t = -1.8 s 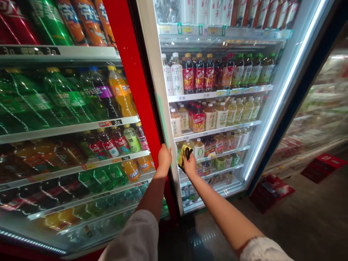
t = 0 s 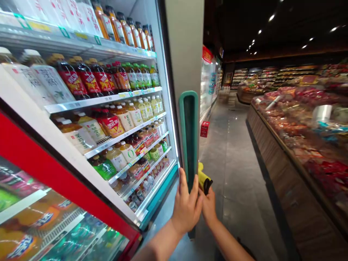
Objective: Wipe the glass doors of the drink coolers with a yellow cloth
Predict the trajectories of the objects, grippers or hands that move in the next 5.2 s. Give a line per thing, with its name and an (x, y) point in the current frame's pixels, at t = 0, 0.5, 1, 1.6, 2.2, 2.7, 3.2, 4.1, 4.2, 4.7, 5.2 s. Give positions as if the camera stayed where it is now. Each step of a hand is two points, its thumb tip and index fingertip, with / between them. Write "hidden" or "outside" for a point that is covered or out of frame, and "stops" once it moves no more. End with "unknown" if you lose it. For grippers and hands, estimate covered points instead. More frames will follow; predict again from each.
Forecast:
yellow cloth with black trim: (204, 179) (226, 169) (248, 159) (221, 88) (228, 64) (233, 28) (231, 42) (223, 35) (231, 25) (221, 33) (211, 38)
glass cooler door with white frame: (186, 109) (201, 106) (203, 107) (198, 83) (198, 67) (198, 64) (193, 73) stops
left hand: (198, 195)/(198, 177) (220, 188)/(223, 167) (216, 132)/(221, 115) (210, 107)/(209, 89) (212, 82)/(214, 66) (214, 63)/(214, 48) (216, 61)/(215, 44) (207, 59)/(208, 46) (205, 58)/(206, 45) (200, 60)/(200, 48) (196, 63)/(194, 50)

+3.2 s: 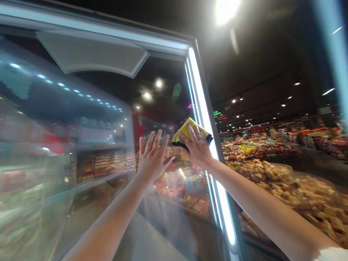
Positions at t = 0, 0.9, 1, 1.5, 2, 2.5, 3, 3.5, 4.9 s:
yellow cloth with black trim: (191, 134) (176, 128) (183, 121) (174, 125) (158, 129) (149, 120) (138, 124) (150, 123) (123, 150)
left hand: (173, 154)/(169, 135) (155, 154)/(154, 136) (150, 152)/(149, 135) (138, 156)/(135, 138) (119, 164)/(113, 141) (102, 170)/(95, 145) (94, 179)/(90, 154) (113, 180)/(113, 153) (42, 203)/(44, 169)
right hand: (181, 144)/(177, 130) (169, 135)/(167, 123) (178, 129)/(176, 120) (168, 131)/(165, 121) (154, 136)/(150, 124) (146, 130)/(141, 115) (137, 133)/(131, 117) (148, 134)/(140, 119) (121, 159)/(106, 146)

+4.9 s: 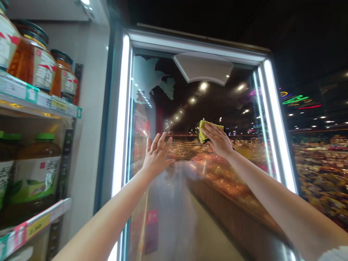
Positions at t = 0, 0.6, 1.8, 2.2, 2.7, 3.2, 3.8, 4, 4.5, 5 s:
yellow cloth with black trim: (209, 132) (193, 120) (165, 131) (156, 127) (144, 134) (142, 140) (146, 153) (160, 141) (185, 144) (208, 148)
left hand: (173, 158)/(172, 138) (165, 159)/(163, 139) (153, 167)/(145, 147) (151, 170)/(144, 151) (144, 174)/(137, 153) (139, 179)/(130, 159) (134, 182)/(125, 160) (140, 175)/(132, 155) (160, 165)/(156, 149) (175, 162)/(171, 147)
right hand: (207, 139)/(198, 128) (184, 127)/(185, 115) (156, 141)/(148, 130) (146, 136)/(140, 122) (140, 142)/(127, 133) (133, 151)/(121, 144) (137, 161)/(126, 157) (154, 151)/(145, 138) (176, 152)/(170, 137) (198, 154)/(196, 139)

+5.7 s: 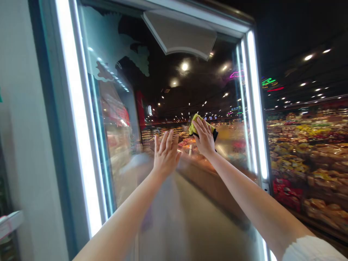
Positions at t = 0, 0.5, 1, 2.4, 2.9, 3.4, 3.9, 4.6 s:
yellow cloth with black trim: (202, 128) (213, 119) (234, 118) (250, 117) (251, 128) (248, 135) (238, 142) (229, 152)
left hand: (179, 151)/(178, 135) (193, 142)/(192, 127) (216, 140)/(217, 125) (238, 142)/(238, 129) (235, 149)/(237, 135) (231, 152)/(232, 139) (220, 158)/(223, 145) (201, 168)/(202, 153)
right hand: (196, 135)/(192, 121) (208, 127)/(205, 114) (229, 125)/(226, 114) (249, 121)/(250, 112) (249, 132)/(252, 122) (243, 139)/(244, 129) (232, 148)/(231, 138) (224, 158)/(219, 149)

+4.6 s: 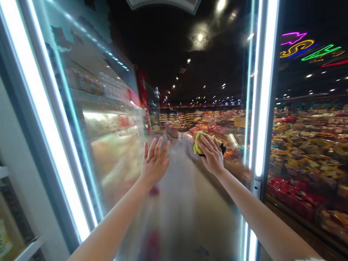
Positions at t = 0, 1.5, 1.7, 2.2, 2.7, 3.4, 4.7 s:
yellow cloth with black trim: (207, 144) (152, 144) (138, 157) (121, 162) (107, 168) (85, 131) (85, 183)
left hand: (168, 157)/(170, 142) (117, 172)/(116, 156) (108, 175)/(106, 158) (93, 182)/(91, 164) (85, 189)/(78, 170) (67, 193)/(58, 173) (53, 199)/(41, 178)
right hand: (200, 151)/(194, 139) (146, 153)/(137, 139) (135, 166)/(120, 155) (119, 169)/(100, 161) (104, 172)/(82, 167) (78, 141)/(63, 128) (69, 193)/(64, 190)

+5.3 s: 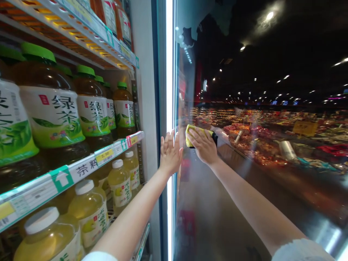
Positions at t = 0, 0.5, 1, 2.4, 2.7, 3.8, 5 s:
yellow cloth with black trim: (200, 137) (225, 131) (249, 134) (306, 149) (298, 149) outside outside
left hand: (181, 149)/(179, 133) (197, 146)/(198, 131) (211, 145)/(211, 130) (258, 155)/(267, 139) (267, 158)/(277, 143) (307, 164)/(328, 149) (310, 180)/(328, 166)
right hand: (195, 145)/(186, 137) (219, 139)/(213, 127) (238, 141)/(238, 128) (292, 155)/(296, 140) (290, 156)/(285, 142) outside outside

